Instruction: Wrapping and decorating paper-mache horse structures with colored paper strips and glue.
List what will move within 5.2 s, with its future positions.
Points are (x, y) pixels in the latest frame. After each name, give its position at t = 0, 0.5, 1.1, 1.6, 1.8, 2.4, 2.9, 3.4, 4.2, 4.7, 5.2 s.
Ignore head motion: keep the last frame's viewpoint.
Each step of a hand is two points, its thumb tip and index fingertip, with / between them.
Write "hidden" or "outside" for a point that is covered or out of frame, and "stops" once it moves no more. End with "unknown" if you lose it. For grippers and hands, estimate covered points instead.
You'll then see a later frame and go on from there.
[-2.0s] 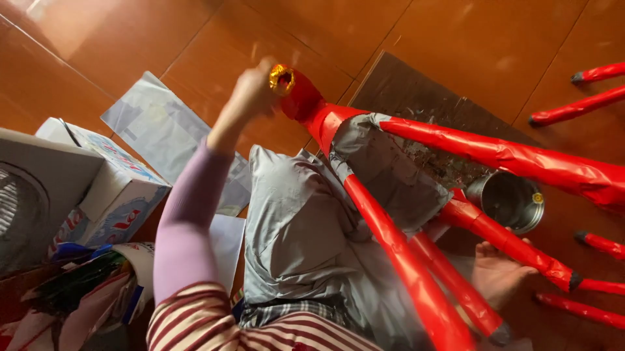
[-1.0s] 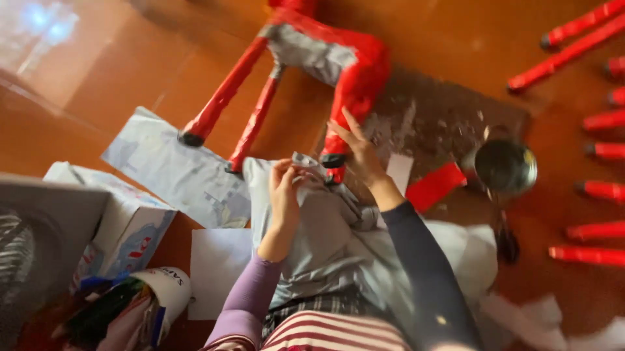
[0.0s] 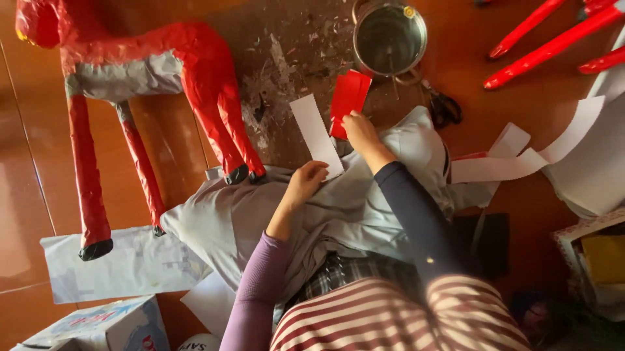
red paper strip with white back: (350, 100) (298, 143) (294, 134) (299, 142) (302, 142) (302, 139) (303, 135) (300, 136) (298, 136) (298, 130) (323, 150)
thin glue brush: (393, 68) (393, 68) (370, 90) (339, 114) (304, 145) (287, 145) (307, 190) (284, 139) (285, 143) (400, 72) (413, 78)
left hand: (327, 174)/(329, 168) (304, 156)/(300, 148) (294, 147)/(293, 145) (295, 148)/(297, 147) (299, 151)/(300, 149) (299, 153)/(304, 153) (300, 149)/(305, 151) (298, 149)/(305, 149) (297, 148)/(304, 148) (296, 144)/(305, 140) (282, 128)/(266, 111)
right hand: (341, 125)/(347, 125) (342, 109)/(343, 101) (377, 114)/(372, 113) (371, 130)/(359, 129) (338, 162)/(332, 150) (318, 157)/(311, 149) (339, 203)/(332, 195) (316, 155)/(307, 145) (318, 160)/(305, 148) (408, 95)/(406, 75) (339, 157)/(335, 151)

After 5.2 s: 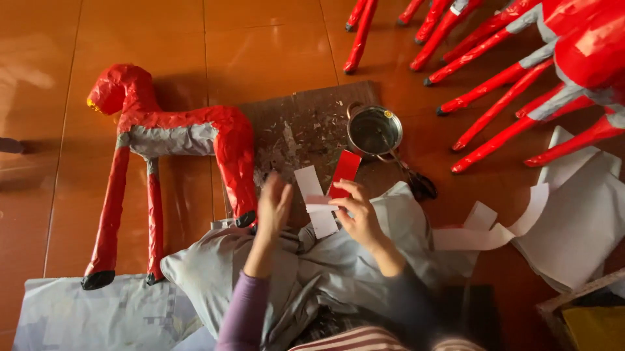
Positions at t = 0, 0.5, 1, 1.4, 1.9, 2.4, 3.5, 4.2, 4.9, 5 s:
red paper-mache horse: (176, 132) (173, 117) (261, 46) (273, 98) (266, 92) (266, 93) (271, 95) (284, 91) stops
red paper strip with white back: (321, 204) (337, 226) (329, 245) (313, 187) (278, 113) (279, 122) (284, 131) (291, 120) stops
left hand: (289, 188)/(277, 173) (228, 152)/(204, 137) (251, 150)/(235, 124) (281, 197)/(271, 175) (280, 151)/(267, 124) (271, 129)/(260, 99) (277, 136)/(224, 110) (289, 139)/(238, 105) (285, 137)/(236, 106) (288, 140)/(231, 110)
right hand: (335, 210)/(331, 204) (344, 235)/(345, 231) (337, 247)/(339, 242) (324, 168)/(325, 168) (282, 88)/(294, 88) (280, 91)/(296, 86) (307, 138)/(304, 101) (307, 160)/(293, 140) (298, 142)/(297, 132) (292, 135)/(290, 127)

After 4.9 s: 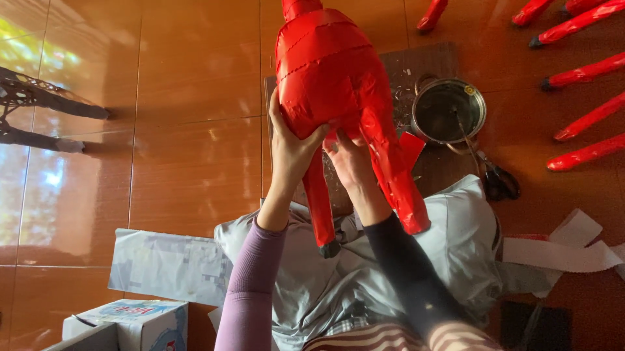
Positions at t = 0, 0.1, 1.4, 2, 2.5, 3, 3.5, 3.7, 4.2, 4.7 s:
red paper-mache horse: (329, 70) (332, 71) (300, 46) (303, 49) (300, 53) (298, 61) (285, 76) (284, 81) (296, 72) (331, 71)
left hand: (326, 127)/(274, 88) (327, 132)/(268, 93) (287, 141)/(311, 151) (288, 143)/(306, 144) (288, 150)/(300, 143) (289, 155)/(301, 153) (289, 145)/(255, 115) (290, 125)/(270, 90) (245, 131)/(226, 111) (335, 188)/(325, 174)
right hand: (341, 133)/(342, 119) (336, 122)/(336, 112) (318, 82)/(314, 68) (320, 87)/(320, 76) (320, 102)/(324, 94) (320, 92)/(321, 78) (372, 89)/(364, 75) (322, 102)/(305, 73) (353, 117)/(352, 93) (316, 227)/(315, 184)

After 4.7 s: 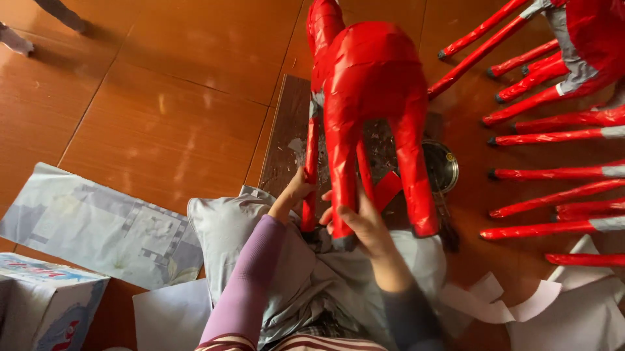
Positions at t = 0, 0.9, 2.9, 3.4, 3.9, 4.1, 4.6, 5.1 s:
red paper-mache horse: (369, 73) (400, 92) (447, 60) (523, 66) (591, 72) (587, 73) (438, 53) (438, 53)
left hand: (318, 184)/(311, 168) (301, 148)/(294, 134) (287, 145)/(279, 125) (295, 150)/(291, 130) (299, 149)/(296, 134) (300, 149)/(297, 134) (296, 156)/(292, 143) (289, 169)/(288, 158)
right hand: (351, 206)/(341, 168) (377, 163)/(384, 157) (382, 36)/(383, 47) unknown

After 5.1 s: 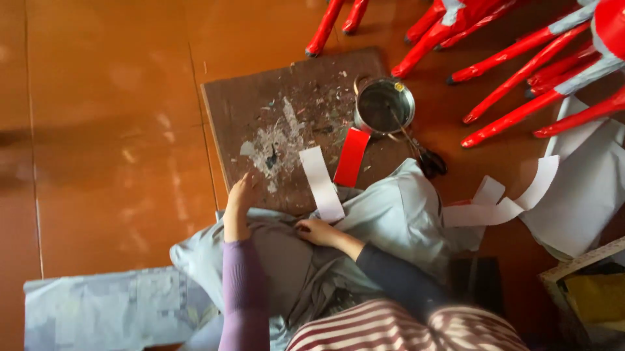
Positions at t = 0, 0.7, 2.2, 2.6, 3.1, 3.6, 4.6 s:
gray unfinished horse frame: hidden hidden outside (52, 166) (268, 97) (304, 95) (319, 98)
left hand: (259, 181)/(254, 172) (247, 226)/(248, 231) outside (111, 170)/(95, 169) (241, 187)/(239, 178) (265, 188)/(250, 183) (219, 131)/(216, 126)
right hand: (297, 233)/(294, 227) (299, 195)/(296, 181) (300, 179)/(294, 162) (281, 179)/(279, 155) (287, 187)/(281, 176) (341, 167)/(334, 153) (337, 178)/(336, 169)

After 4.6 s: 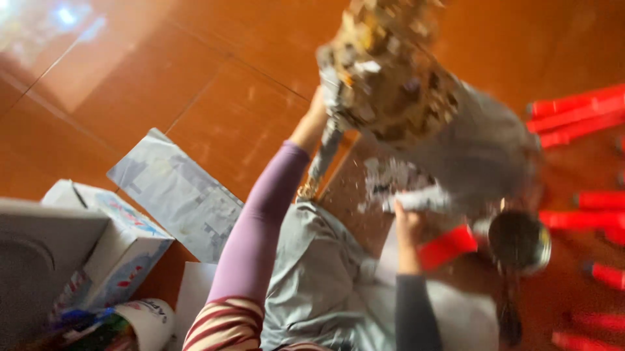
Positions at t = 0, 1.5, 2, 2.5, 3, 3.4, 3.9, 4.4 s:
gray unfinished horse frame: (444, 127) (439, 120) (443, 100) (433, 93) (437, 111) (435, 115) (387, 146) (387, 146)
dark gray paper sheet: hidden outside outside outside outside outside outside (458, 291)
left hand: (349, 83)/(349, 79) (349, 160)/(343, 144) (329, 127)/(315, 102) (356, 169)/(355, 154) (360, 164)/(361, 159) (339, 165)/(346, 164) outside (401, 263)/(400, 255)
right hand: (395, 201)/(402, 193) (414, 196)/(435, 185) (393, 213)/(406, 194) (368, 227)/(363, 221) outside outside outside (470, 288)/(468, 277)

